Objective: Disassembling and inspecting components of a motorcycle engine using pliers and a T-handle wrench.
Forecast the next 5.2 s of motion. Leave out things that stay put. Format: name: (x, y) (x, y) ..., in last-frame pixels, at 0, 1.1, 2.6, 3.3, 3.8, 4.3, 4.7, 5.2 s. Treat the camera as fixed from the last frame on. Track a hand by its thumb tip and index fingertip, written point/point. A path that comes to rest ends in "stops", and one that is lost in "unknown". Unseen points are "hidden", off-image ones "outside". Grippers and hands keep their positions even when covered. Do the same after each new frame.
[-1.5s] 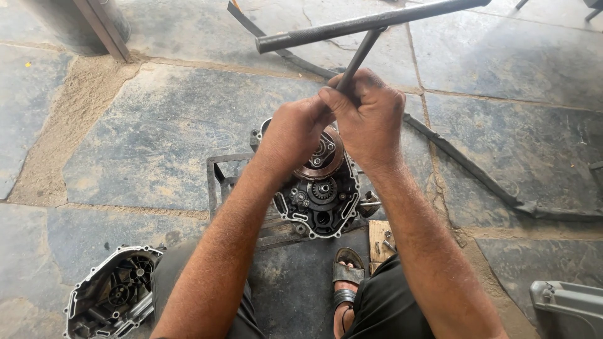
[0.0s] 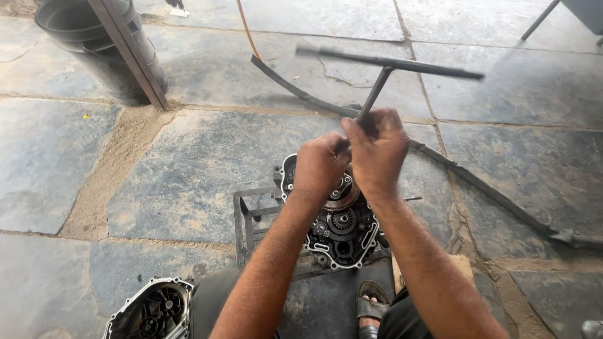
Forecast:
steel T-handle wrench: (379, 85) (384, 91) (357, 99) (346, 117) (361, 112) (354, 105) (346, 105) (378, 110)
left hand: (353, 149)/(347, 144) (347, 142)/(340, 146) (346, 157)/(342, 157) (342, 158)/(341, 154) (342, 154)/(340, 146) (342, 155)/(338, 152) (339, 157)/(338, 156) (349, 158)/(344, 142)
right hand: (349, 120)/(363, 116) (342, 127)/(352, 109) (330, 141)/(329, 111) (328, 144)/(323, 124) (328, 138)/(335, 112) (328, 138)/(335, 100) (325, 139)/(330, 110) (332, 130)/(336, 112)

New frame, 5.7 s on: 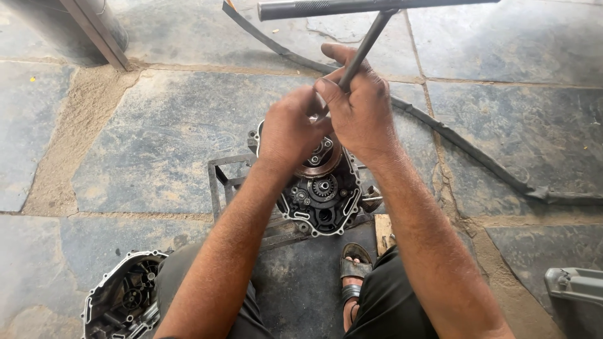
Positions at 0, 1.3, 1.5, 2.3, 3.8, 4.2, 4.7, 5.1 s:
steel T-handle wrench: (371, 38) (388, 59) (394, 52) (352, 62) (416, 61) (379, 55) (397, 65) (385, 61)
left hand: (335, 119)/(316, 112) (337, 126)/(339, 126) (339, 132)/(338, 130) (338, 131)/(337, 129) (360, 129)/(354, 125) (355, 123)/(350, 119) (358, 129)/(351, 126) (358, 126)/(350, 124)
right hand: (318, 83)/(325, 55) (330, 93)/(348, 89) (356, 79)/(371, 58) (445, 48)/(375, 46) outside/(372, 54) (375, 90)/(409, 11) (419, 11)/(381, 82) (382, 85)/(400, 8)

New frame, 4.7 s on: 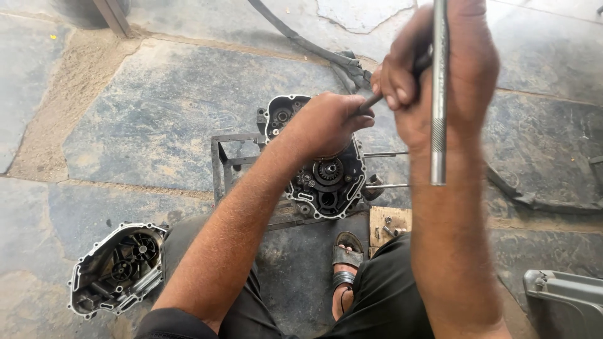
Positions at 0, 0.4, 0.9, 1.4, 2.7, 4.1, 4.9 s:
steel T-handle wrench: (424, 60) (416, 54) (441, 69) (415, 39) (372, 54) (355, 39) (350, 37)
left hand: (373, 121)/(365, 118) (374, 118)/(365, 116) (378, 117)/(380, 106) (377, 103)/(372, 100) (333, 113)/(334, 111) (336, 93)/(338, 83) (336, 101)/(332, 91)
right hand: (462, 6)/(413, 73) (424, 71)/(447, 0) outside/(415, 74) (422, 58)/(460, 3) (418, 25)/(377, 39) unknown

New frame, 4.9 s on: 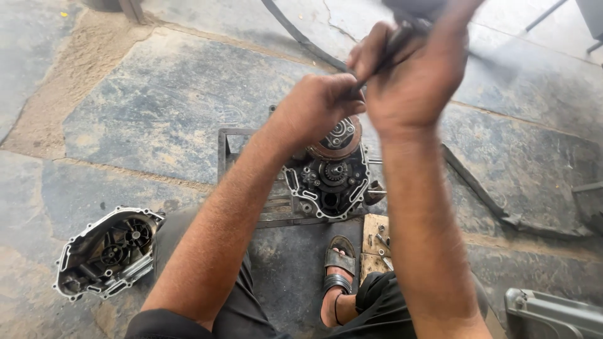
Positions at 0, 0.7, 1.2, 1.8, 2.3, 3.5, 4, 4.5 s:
steel T-handle wrench: (391, 47) (401, 47) (397, 40) (375, 54) (401, 55) (383, 35) (368, 45) (357, 59)
left hand: (364, 108)/(360, 98) (368, 102)/(359, 97) (370, 104)/(358, 99) (359, 106)/(361, 92) (350, 109)/(354, 97) (342, 107)/(341, 103) (356, 108)/(354, 97) (352, 111)/(348, 106)
right hand: (467, 7)/(407, 1) (373, 46)/(373, 33) (430, 19)/(404, 32) (346, 48)/(327, 46) (404, 42)/outside (425, 4)/outside outside/(321, 30) (360, 12)/outside

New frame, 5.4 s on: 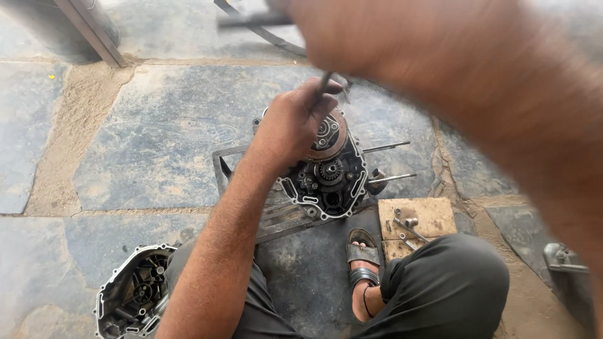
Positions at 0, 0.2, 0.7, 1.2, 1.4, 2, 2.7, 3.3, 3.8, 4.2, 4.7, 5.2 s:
steel T-handle wrench: (328, 68) (308, 47) (345, 38) (313, 56) (364, 31) (326, 46) (338, 32) (273, 99) (254, 61) (318, 39) (297, 59) (307, 51)
left hand: (336, 100)/(336, 91) (332, 97)/(328, 92) (330, 106)/(325, 104) (328, 105)/(326, 92) (329, 108)/(328, 93) (322, 104)/(323, 89) (323, 116)/(324, 110) (318, 124)/(312, 112) (315, 130)/(309, 123) (305, 136)/(300, 126) (307, 135)/(305, 124) (316, 108)/(316, 92)
right hand: (299, 35)/(287, 22) (275, 18)/(275, 14) outside/(295, 57) outside outside (295, 7)/(292, 12) outside/(325, 28) (257, 79)/(237, 93) (257, 41)/(261, 42) outside outside/(305, 59) outside/(284, 34)

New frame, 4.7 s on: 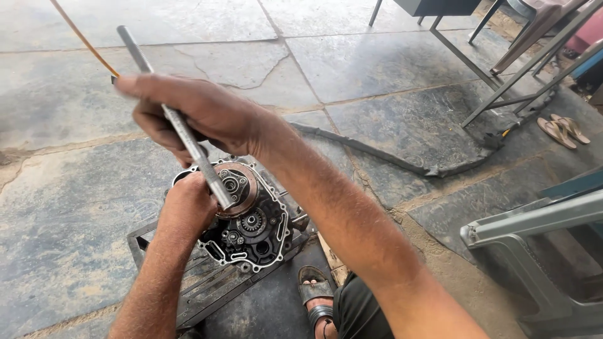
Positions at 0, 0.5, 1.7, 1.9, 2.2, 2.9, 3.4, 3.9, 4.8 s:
steel T-handle wrench: (181, 132) (188, 125) (206, 105) (229, 106) (223, 111) (266, 115) (236, 111) (233, 98) (267, 124)
left hand: (220, 193)/(216, 183) (217, 169)/(215, 154) (231, 170)/(225, 159) (231, 168)/(225, 155) (239, 156)/(237, 153) (264, 153)/(264, 143) (262, 160)/(259, 159) (250, 152)/(248, 148) (266, 156)/(263, 150)
right hand: (120, 78)/(176, 139) (183, 76)/(155, 117) (149, 58)/(141, 91) (166, 99)/(175, 96) (90, 158)/(126, 121) (231, 59)/(255, 61) (184, 128)/(231, 110) (290, 51)/(220, 64) (254, 99)/(231, 92)

